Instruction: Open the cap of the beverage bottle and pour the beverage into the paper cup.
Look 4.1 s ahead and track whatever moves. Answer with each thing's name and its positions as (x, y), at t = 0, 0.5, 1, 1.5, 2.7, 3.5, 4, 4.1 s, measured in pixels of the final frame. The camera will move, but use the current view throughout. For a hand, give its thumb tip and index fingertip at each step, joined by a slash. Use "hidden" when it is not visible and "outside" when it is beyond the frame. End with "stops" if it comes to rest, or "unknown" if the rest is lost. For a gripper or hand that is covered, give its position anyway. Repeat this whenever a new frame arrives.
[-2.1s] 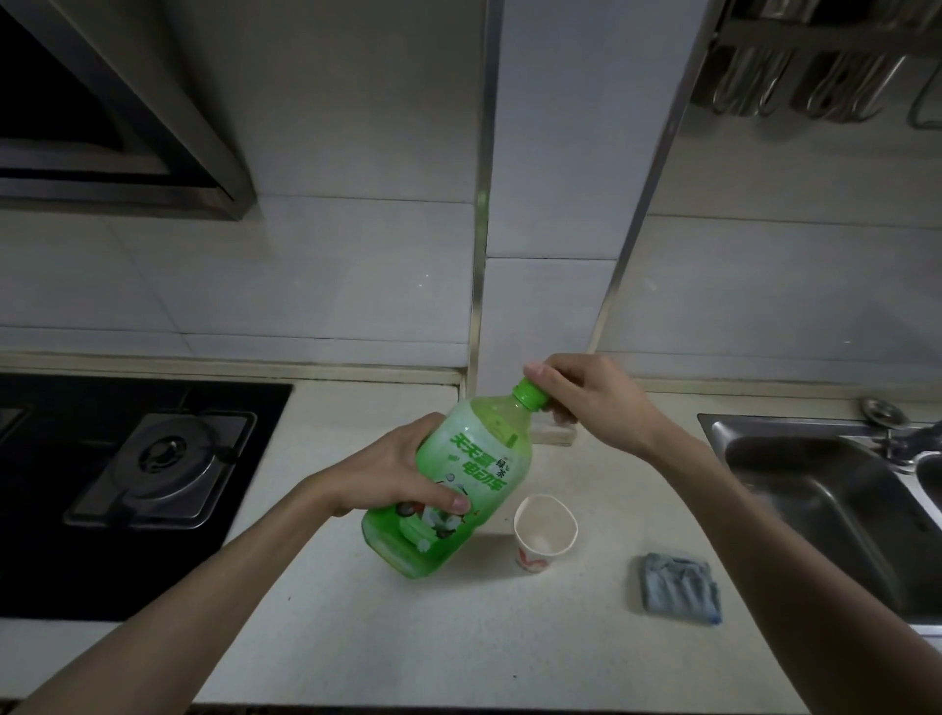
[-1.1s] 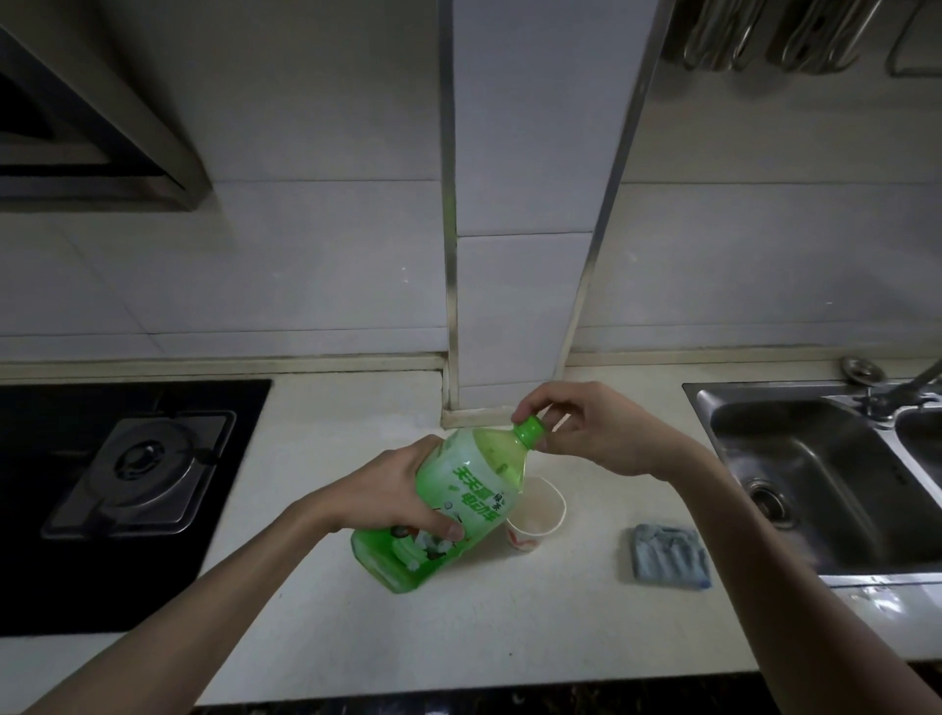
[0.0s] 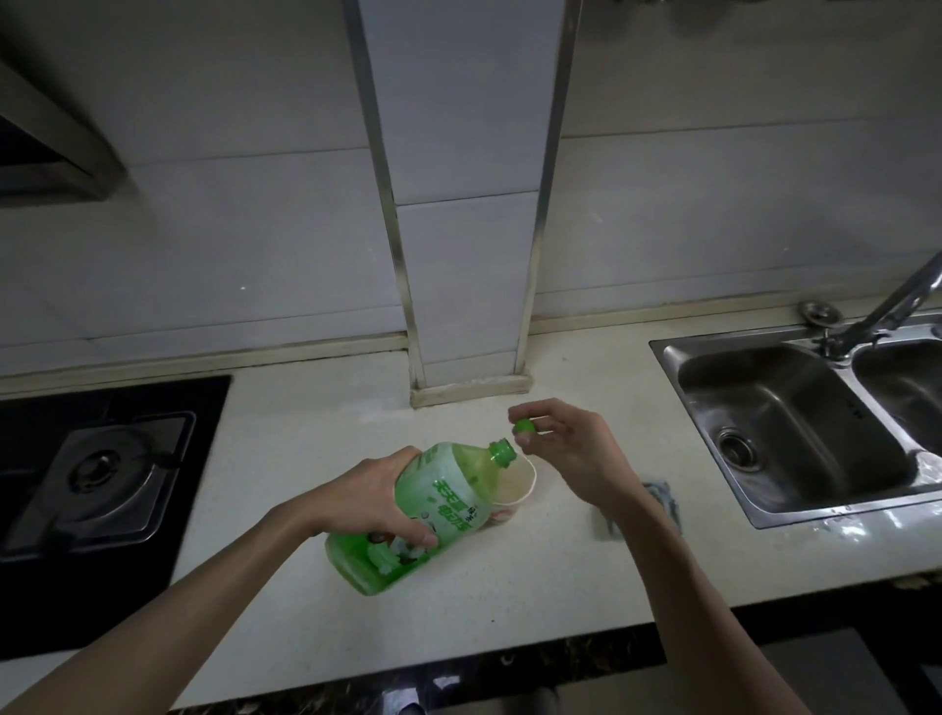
green beverage bottle: (415, 516) (405, 512) (399, 515) (396, 519) (398, 519) (399, 508) stops
green bottle cap: (524, 427) (555, 456) (563, 479) (562, 485) (570, 498) (567, 494) stops
left hand: (435, 544)/(434, 481) (431, 535)/(424, 475) (426, 538)/(414, 481) (424, 543)/(412, 487) (425, 545)/(413, 486) (425, 536)/(413, 475) stops
right hand: (518, 439)/(512, 417) (545, 458)/(547, 446) (554, 477)/(556, 467) (553, 481)/(555, 472) (560, 495)/(563, 488) (556, 490)/(560, 483) stops

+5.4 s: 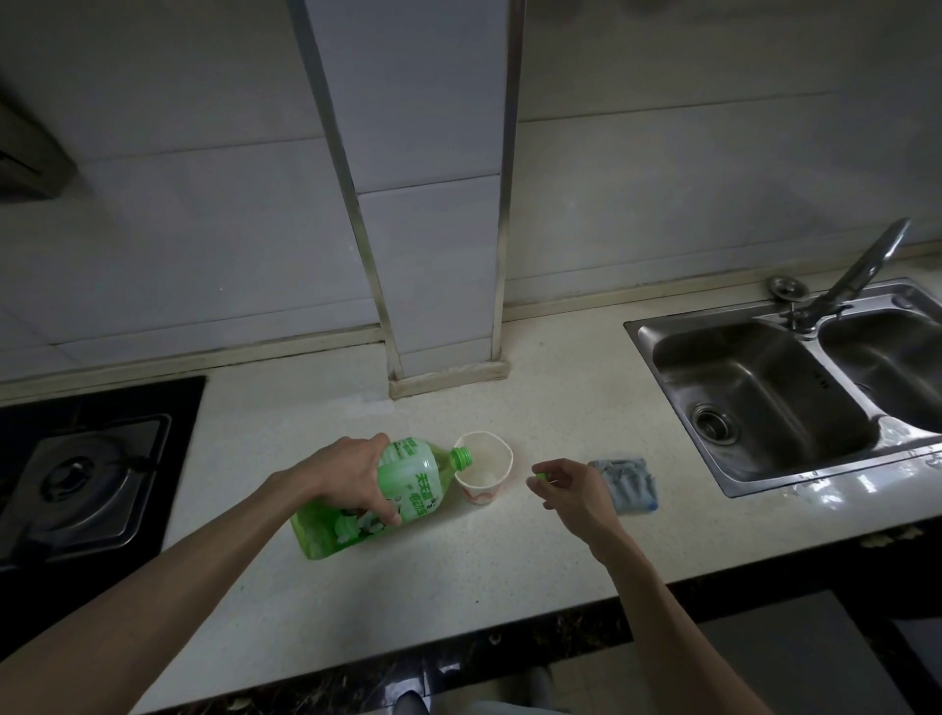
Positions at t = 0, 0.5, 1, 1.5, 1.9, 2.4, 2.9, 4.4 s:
green beverage bottle: (377, 495) (379, 490) (378, 487) (376, 488) (375, 488) (393, 485) (395, 466) (364, 467)
green bottle cap: (539, 479) (541, 481) (541, 481) (541, 484) (536, 477) (505, 432) (468, 421) (443, 422)
left hand: (400, 522)/(389, 464) (404, 516)/(392, 457) (403, 515)/(391, 454) (402, 514)/(391, 454) (402, 512)/(389, 451) (417, 512)/(403, 448) (408, 503)/(401, 426) (377, 506)/(375, 426)
right hand: (530, 477)/(537, 467) (529, 486)/(536, 473) (529, 485)/(538, 471) (527, 486)/(535, 473) (522, 471)/(533, 468) (501, 443)/(500, 423) (469, 431)/(461, 406) (429, 418)/(443, 422)

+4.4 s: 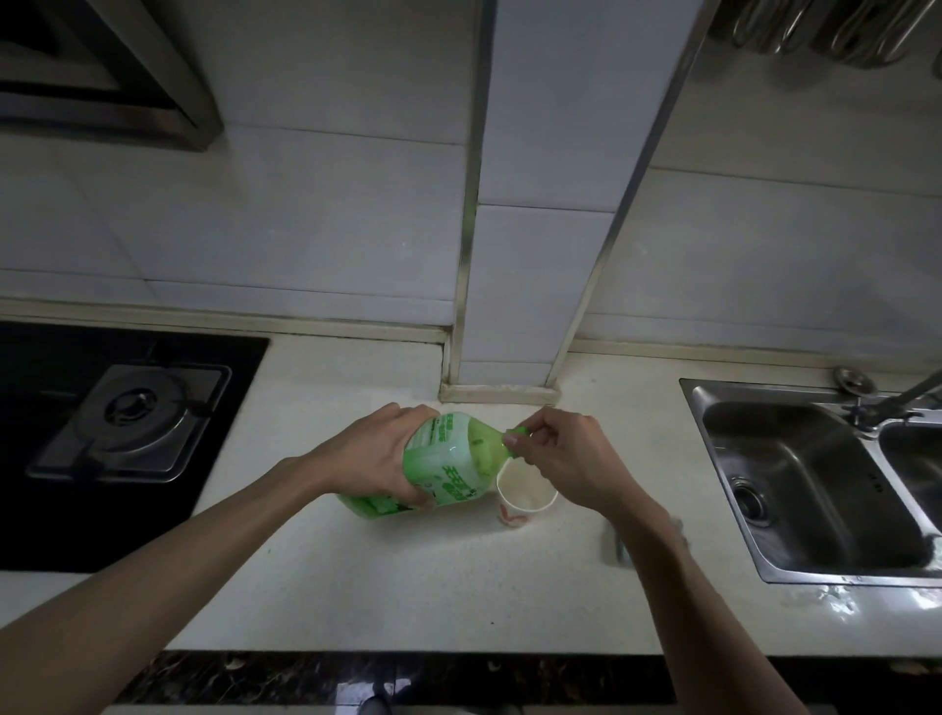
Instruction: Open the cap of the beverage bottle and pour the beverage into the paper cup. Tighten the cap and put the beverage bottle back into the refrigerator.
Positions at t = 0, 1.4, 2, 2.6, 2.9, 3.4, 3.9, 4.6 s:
green beverage bottle: (428, 463) (427, 468) (445, 454) (467, 474) (495, 467) (387, 501) outside hidden
green bottle cap: (517, 438) (511, 422) (527, 417) (547, 411) (485, 404) (373, 392) outside hidden
left hand: (436, 504)/(444, 426) (440, 506)/(443, 415) (453, 503)/(447, 407) (475, 516)/(475, 427) (514, 505)/(484, 416) (427, 524)/(348, 468) outside unknown
right hand: (506, 431)/(515, 438) (525, 383)/(541, 420) (525, 386)/(547, 437) (535, 388)/(573, 432) (554, 379)/(588, 424) (435, 447)/(419, 434) outside unknown

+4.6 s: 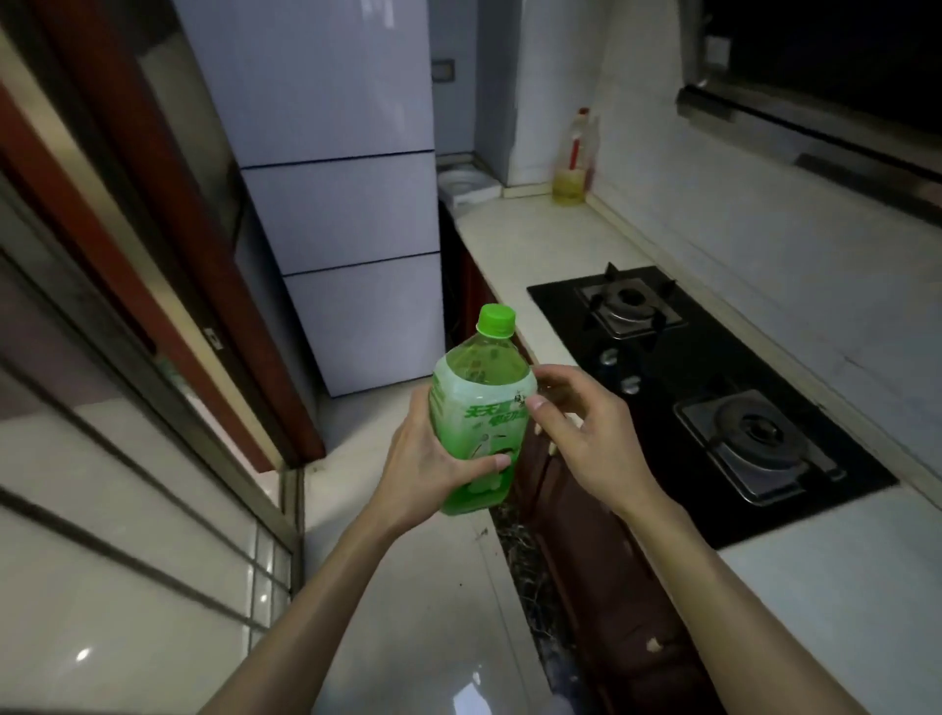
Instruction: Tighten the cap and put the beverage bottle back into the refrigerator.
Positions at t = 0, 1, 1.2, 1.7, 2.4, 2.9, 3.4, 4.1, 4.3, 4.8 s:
green beverage bottle: (481, 420) (345, 286) (302, 260) (259, 215) (263, 170) (238, 153) (224, 149) (229, 148) (235, 157) (238, 171)
green bottle cap: (496, 320) (327, 214) (286, 191) (245, 151) (245, 117) (223, 107) (206, 107) (197, 105) (201, 115) (207, 130)
pale lavender refrigerator door: (316, 77) (316, 77) (316, 77) (316, 77) (316, 77) (316, 77) (316, 77) (309, 82) (306, 84) (300, 88)
left hand: (512, 460)/(459, 381) (376, 299)/(321, 279) (330, 279)/(281, 255) (283, 234)/(240, 209) (284, 175)/(245, 171) (258, 158)/(226, 157) (247, 159)/(217, 142) (252, 155)/(221, 141) (257, 156)/(219, 155) (261, 175)/(222, 170)
right hand: (530, 399)/(526, 374) (371, 256)/(367, 246) (327, 230)/(325, 220) (281, 187)/(275, 177) (280, 145)/(278, 143) (254, 129)/(251, 127) (238, 118)/(233, 119) unknown

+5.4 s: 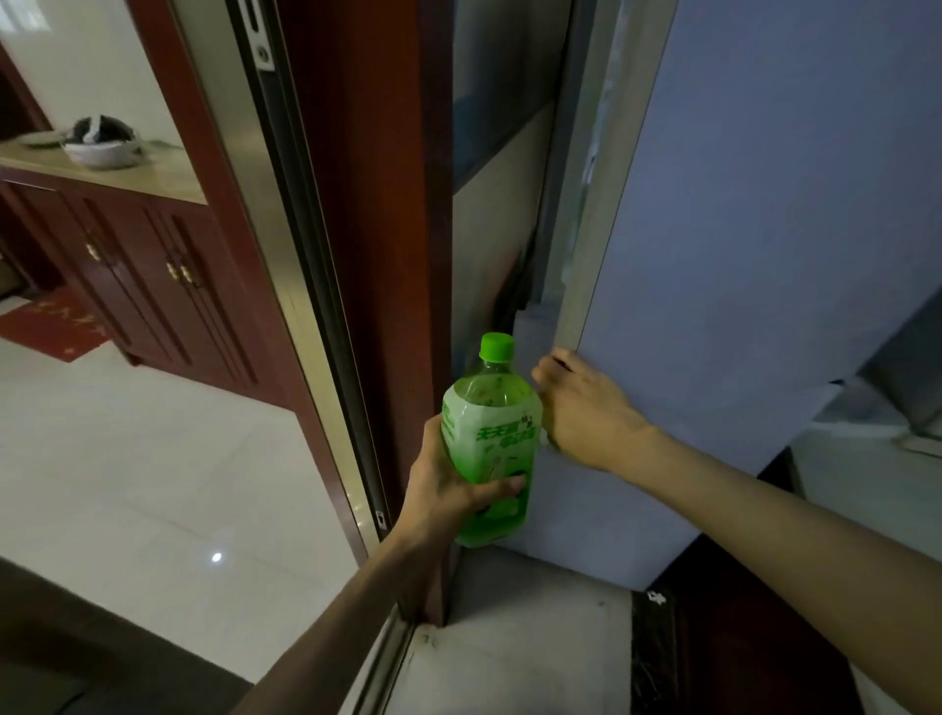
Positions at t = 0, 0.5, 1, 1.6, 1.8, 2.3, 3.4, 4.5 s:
green beverage bottle: (492, 451) (570, 518) (647, 522) (726, 420) (762, 407) (885, 186) outside outside
green bottle cap: (496, 348) (581, 395) (666, 392) (793, 311) (851, 294) outside outside outside
pale lavender refrigerator door: (743, 258) (838, 227) (899, 263) outside outside outside outside outside
left hand: (521, 490)/(466, 423) (611, 568)/(535, 477) (691, 589)/(607, 482) (744, 481)/(701, 383) (784, 462)/(746, 369) (911, 256)/(859, 146) outside outside
right hand: (565, 426)/(567, 419) (668, 552)/(682, 556) (755, 585)/(759, 581) (807, 548)/(828, 535) (827, 471)/(846, 483) outside outside outside

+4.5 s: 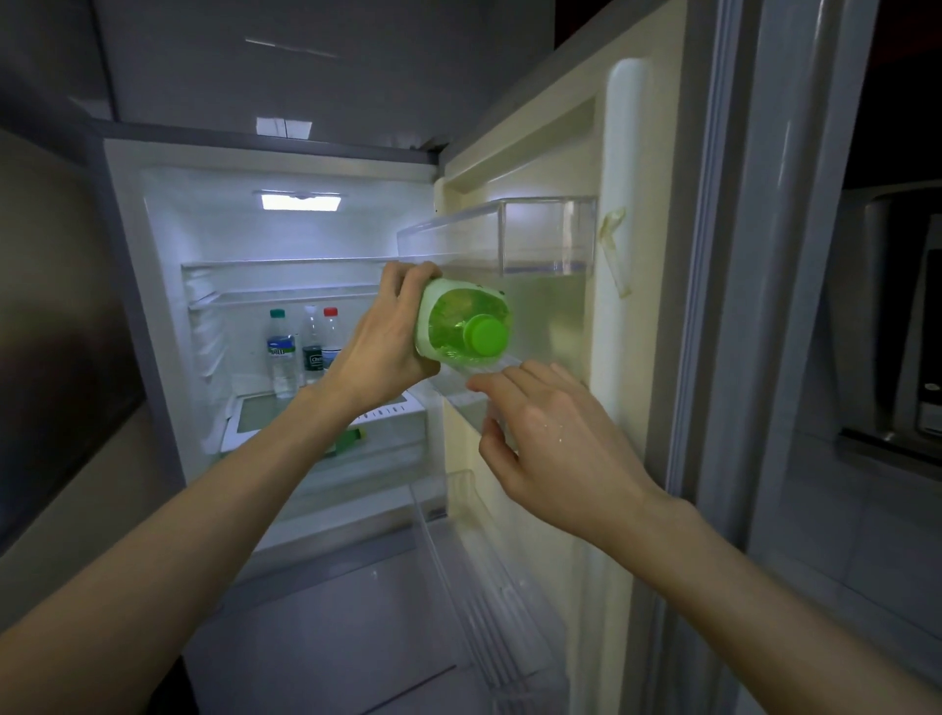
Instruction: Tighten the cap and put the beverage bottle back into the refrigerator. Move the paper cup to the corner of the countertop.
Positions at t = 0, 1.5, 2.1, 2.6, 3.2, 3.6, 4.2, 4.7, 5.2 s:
green beverage bottle: (459, 323) (378, 364) hidden hidden hidden hidden hidden hidden hidden
pale lavender refrigerator door: (596, 383) (473, 408) (408, 393) (336, 394) (294, 393) (291, 389) (300, 393) (336, 402) (336, 402)
left hand: (446, 364)/(442, 280) (313, 442)/(323, 381) (211, 582)/(220, 513) (145, 647)/(151, 583) (141, 596)/(146, 559) (154, 564)/(158, 550) (144, 548)/(150, 535) (287, 529)/(285, 536) (490, 594)/(486, 597)
right hand: (496, 424)/(483, 396) (303, 508)/(300, 463) (273, 573)/(258, 566) (146, 541)/(148, 533) (174, 484)/(100, 476) (164, 462)/(131, 446) (195, 462)/(169, 455) (356, 506)/(354, 498) (629, 619)/(635, 617)

